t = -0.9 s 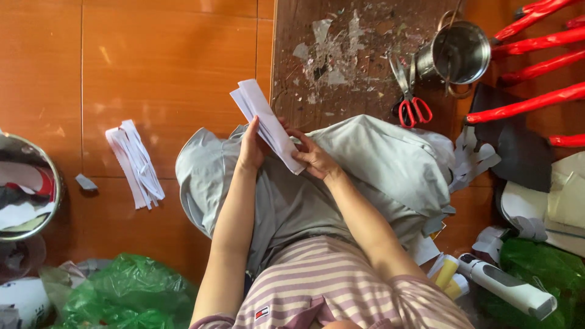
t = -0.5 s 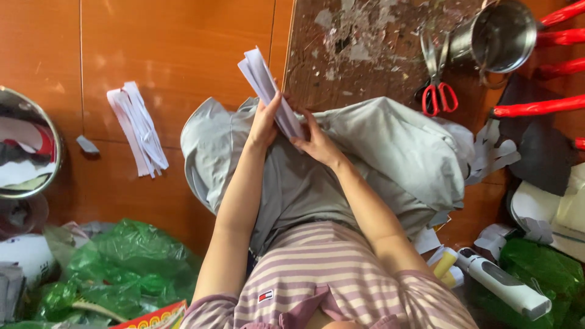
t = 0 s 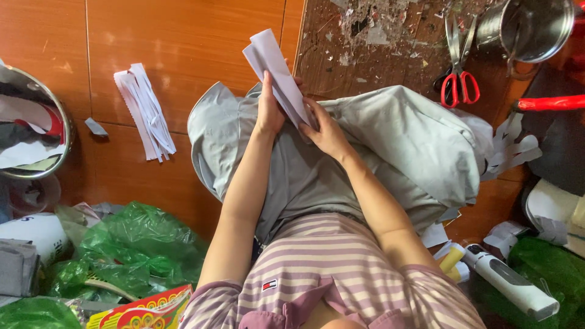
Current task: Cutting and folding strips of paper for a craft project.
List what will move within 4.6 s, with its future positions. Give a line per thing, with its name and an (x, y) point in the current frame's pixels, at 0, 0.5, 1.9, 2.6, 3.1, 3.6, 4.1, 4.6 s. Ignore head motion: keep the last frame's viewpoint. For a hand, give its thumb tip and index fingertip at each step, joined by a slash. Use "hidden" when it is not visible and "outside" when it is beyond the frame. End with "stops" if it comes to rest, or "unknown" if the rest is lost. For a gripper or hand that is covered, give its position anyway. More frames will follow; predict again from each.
folded white paper: (278, 79) (281, 75) (296, 82) (297, 69) (270, 70) (268, 78) (273, 79) (277, 80)
red-handled scissors: (457, 69) (457, 69) (457, 69) (457, 69) (461, 73) (336, 162) (308, 146) (304, 144)
left hand: (265, 73)/(285, 61) (276, 74)/(288, 61) (302, 88)/(303, 84) (307, 94)/(306, 88) (287, 87)/(284, 82) (277, 87)/(275, 82) (281, 90)/(280, 85) (283, 91)/(282, 87)
right hand: (300, 125)/(305, 96) (300, 116)/(309, 87) (322, 98)/(326, 101) (326, 93)/(324, 93) (454, 97)/(469, 72) (335, 172)/(332, 164) (313, 162)/(314, 149) (304, 157)/(311, 147)

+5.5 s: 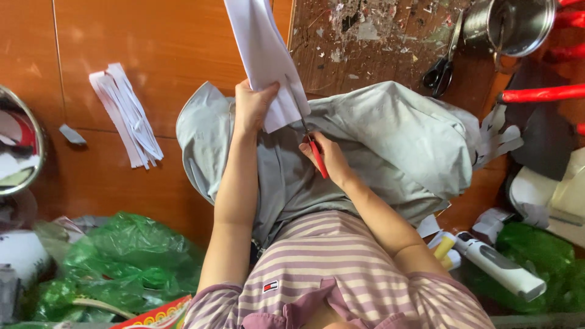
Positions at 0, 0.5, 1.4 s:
folded white paper: (268, 62) (281, 63) (289, 75)
red-handled scissors: (307, 133) (314, 129) (309, 121)
left hand: (279, 84)/(278, 79) (290, 91)/(290, 86) (293, 97)/(294, 90)
right hand: (300, 144)/(306, 144) (302, 135)/(308, 133) (302, 122)/(299, 127)

